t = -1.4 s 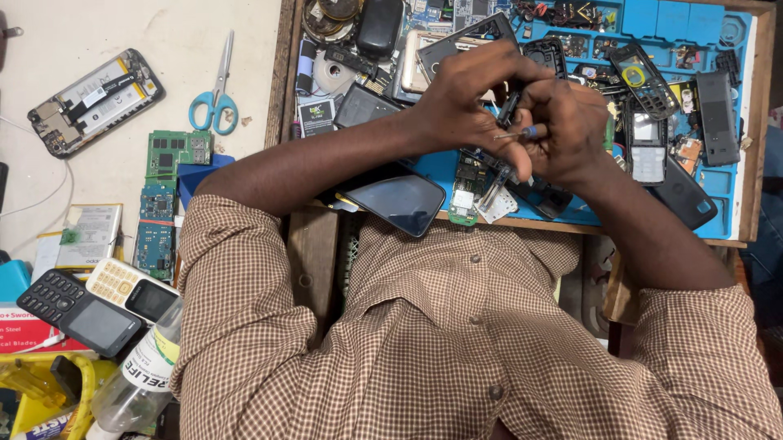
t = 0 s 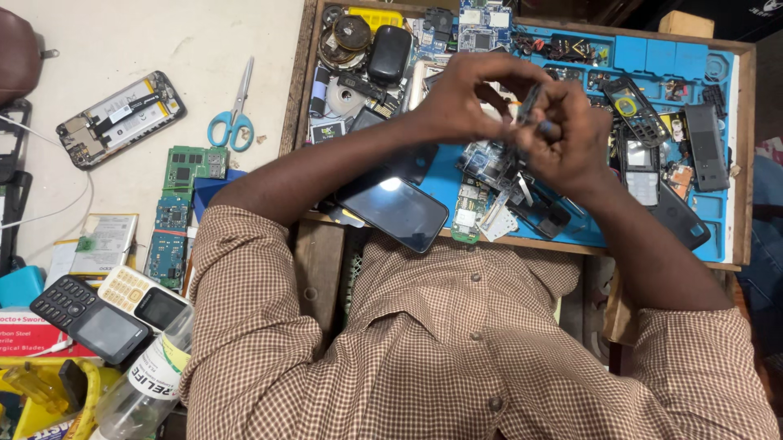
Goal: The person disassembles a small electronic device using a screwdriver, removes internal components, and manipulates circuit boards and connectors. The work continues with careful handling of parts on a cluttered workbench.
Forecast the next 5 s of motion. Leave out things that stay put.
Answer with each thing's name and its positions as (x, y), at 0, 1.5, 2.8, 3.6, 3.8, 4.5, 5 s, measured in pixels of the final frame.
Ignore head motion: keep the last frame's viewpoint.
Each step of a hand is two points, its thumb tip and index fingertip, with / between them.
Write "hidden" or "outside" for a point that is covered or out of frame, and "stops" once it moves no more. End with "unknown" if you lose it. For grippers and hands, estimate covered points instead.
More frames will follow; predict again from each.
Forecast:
blue-handled precision screwdriver: (546, 127) (545, 109) (539, 92) (533, 97) (537, 94) (542, 99) (543, 104)
small black phone housing: (527, 104) (513, 96) (517, 83) stops
green circuit board with attached white-backed display: (510, 141) (496, 134) (503, 123) stops
left hand: (528, 132)/(548, 78) (504, 93)/(532, 72) (509, 89)/(528, 59) (513, 90)/(533, 63) (511, 77)/(535, 64) (508, 71)/(540, 71) (508, 72)/(538, 70)
right hand: (524, 116)/(542, 106) (523, 104)/(529, 87) (525, 93)/(526, 90) (526, 94)/(530, 88) (526, 90)/(528, 85) (528, 99)/(529, 100) (528, 100)/(529, 105)

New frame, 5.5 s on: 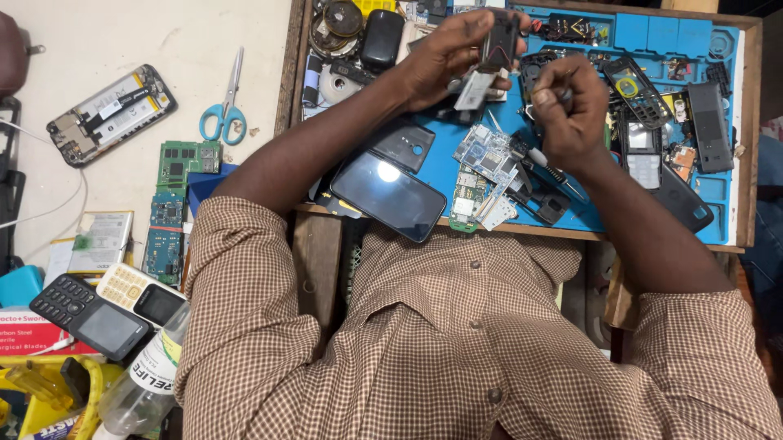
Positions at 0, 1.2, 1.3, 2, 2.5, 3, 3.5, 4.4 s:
blue-handled precision screwdriver: (557, 98) (531, 67) (531, 68) (527, 74) stops
small black phone housing: (500, 39) (474, 32) (475, 35) (471, 39) (472, 39) (472, 40) (477, 24) (478, 24)
green circuit board with attached white-backed display: (480, 83) (454, 58) stops
left hand: (485, 20)/(521, 24) outside/(491, 25) (456, 0)/(491, 29) (450, 9)/(489, 36) (457, 11)/(490, 38) (458, 14)/(488, 40) outside/(498, 13) outside/(500, 11)
right hand: (542, 90)/(546, 94) (515, 80)/(514, 82) (514, 78)/(514, 80) (517, 91)/(528, 71) (515, 75)/(523, 69) (512, 86)/(515, 74) (515, 80)/(518, 76) (501, 93)/(519, 81)

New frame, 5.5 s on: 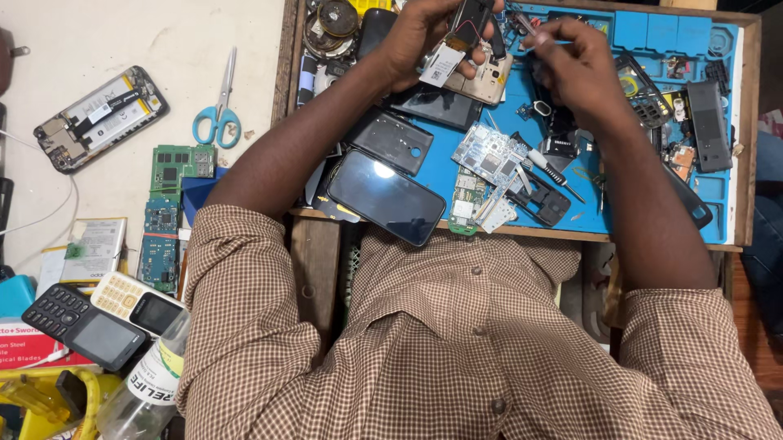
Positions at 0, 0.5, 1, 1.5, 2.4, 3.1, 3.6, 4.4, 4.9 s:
blue-handled precision screwdriver: (533, 33) (540, 87) (539, 85) (551, 75) (519, 88) (552, 57) (524, 79) (546, 67) (548, 55)
small black phone housing: (469, 21) (468, 23) (465, 23) (483, 18) (492, 37) (494, 44) (497, 44) (498, 46) (508, 64)
green circuit board with attached white-backed display: (445, 59) (442, 64) (442, 61) (459, 63) (463, 81) (465, 86) (469, 89) (472, 94) (475, 101)
left hand: outside/(498, 7) outside/(493, 12) outside/(492, 7) outside (483, 9)/(517, 14) (475, 21)/(506, 35) (482, 19)/(515, 40) (488, 33)/(505, 18) (500, 42)/(512, 39)
right hand: (539, 41)/(530, 46) (527, 94)/(527, 82) (532, 93)/(533, 79) (513, 77)/(521, 57) (504, 97)/(507, 87) (519, 66)/(531, 53) (494, 86)/(496, 85) (516, 66)/(516, 59) (501, 91)/(513, 31)

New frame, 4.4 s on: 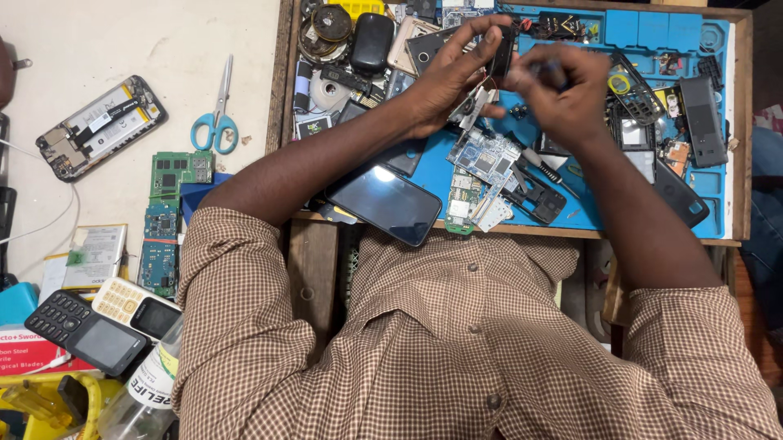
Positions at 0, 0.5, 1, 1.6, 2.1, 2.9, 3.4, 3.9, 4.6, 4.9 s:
blue-handled precision screwdriver: (547, 73) (549, 61) (582, 56) (592, 51) (577, 52) (574, 56) (574, 45) (572, 43) (567, 50) (562, 72)
small black phone housing: (499, 54) (509, 71) (541, 48) (553, 59) (547, 53) (538, 56) (535, 61) (534, 57) (529, 58) (520, 66)
green circuit board with attached white-backed display: (475, 101) (478, 108) (502, 79) (497, 73) (491, 66) (486, 93) (493, 109) (491, 97) (477, 74) (475, 67)
left hand: (489, 41)/(506, 27) (501, 50)/(513, 47) (512, 90)/(513, 50) (514, 96)/(529, 43) (514, 89)/(522, 34) (492, 86)/(511, 47) (502, 80)/(533, 92) (508, 86)/(515, 84) (495, 74)/(495, 58) (495, 68)/(493, 44)
right hand: (517, 73)/(517, 66) (504, 97)/(514, 39) (530, 73)/(556, 28) (548, 59)/(569, 34) (544, 77)/(551, 29) (538, 83)/(544, 37) (556, 49)/(555, 53) (554, 49)/(554, 55) (553, 61)/(554, 58) (541, 85)/(549, 74)

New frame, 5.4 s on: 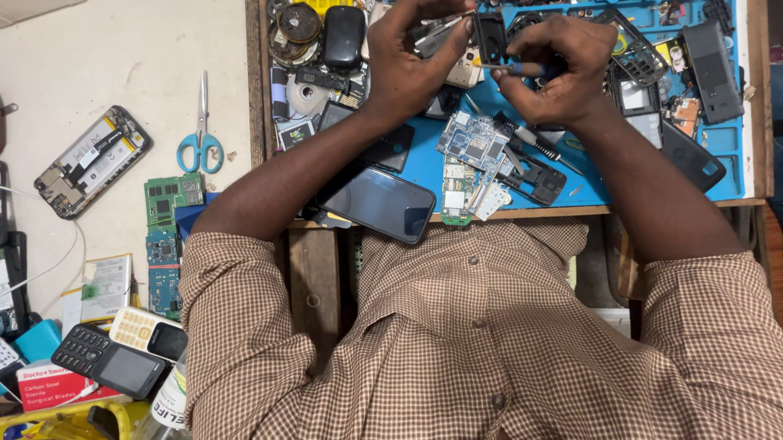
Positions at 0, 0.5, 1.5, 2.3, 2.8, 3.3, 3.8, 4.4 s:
blue-handled precision screwdriver: (519, 68) (515, 85) (518, 95) (518, 92) (518, 91) (582, 48) (563, 35) (527, 63)
small black phone housing: (491, 38) (492, 47) (500, 62) (500, 60) (497, 64) (550, 41) hidden hidden
green circuit board with attached white-backed display: (440, 31) (446, 44) (459, 46) (446, 58) (451, 52) (452, 42) (442, 42) (460, 41)
left hand: (465, 29)/(463, 6) (474, 40)/(467, 14) (476, 52)/(445, 59) (474, 53)/(446, 53) (475, 49)/(452, 45) (459, 31)/(448, 28) (432, 19)/(435, 27) (440, 18)/(437, 17)
right hand: (499, 66)/(516, 52) (481, 90)/(502, 18) (484, 89)/(506, 43) (483, 90)/(503, 36) (486, 90)/(500, 41) (564, 78)/(544, 65) (520, 95)/(519, 75) (487, 92)/(498, 52)

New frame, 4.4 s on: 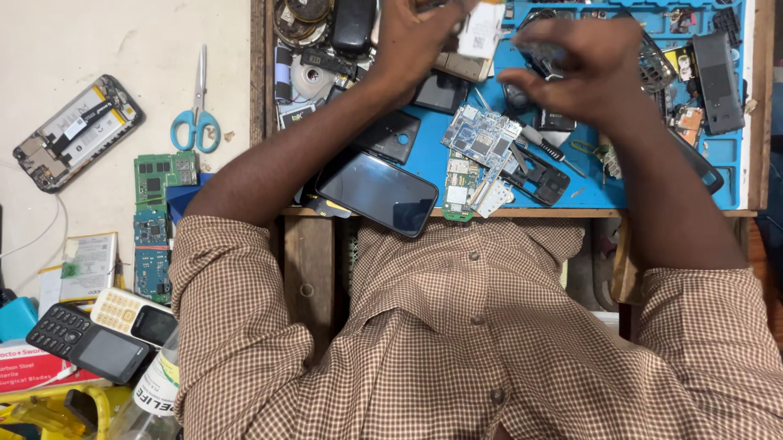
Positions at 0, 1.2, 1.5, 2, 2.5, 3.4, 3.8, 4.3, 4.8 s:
blue-handled precision screwdriver: (551, 55) (579, 42) (590, 45) (592, 54) (573, 46) (538, 32) (505, 66) (522, 72) (523, 78)
green circuit board with attached white-backed display: (481, 28) (524, 37) (527, 41) (521, 44) (516, 61) (476, 54) (443, 64) (463, 74) (468, 79)
left hand: (463, 3)/(459, 1) (494, 71)/outside (496, 80)/(498, 2) (493, 77)/outside (488, 79)/(499, 12) (464, 14)/(488, 30) outside/(459, 33) (457, 26)/(490, 25) (451, 36)/(493, 31)
right hand: (506, 83)/(521, 41) (525, 80)/(543, 8) (533, 79)/(552, 13) (556, 65)/(560, 33) (591, 20)/(591, 43) (541, 28)/(526, 41) (511, 75)/(491, 65) (478, 103)/(493, 61) (485, 93)/(498, 73)

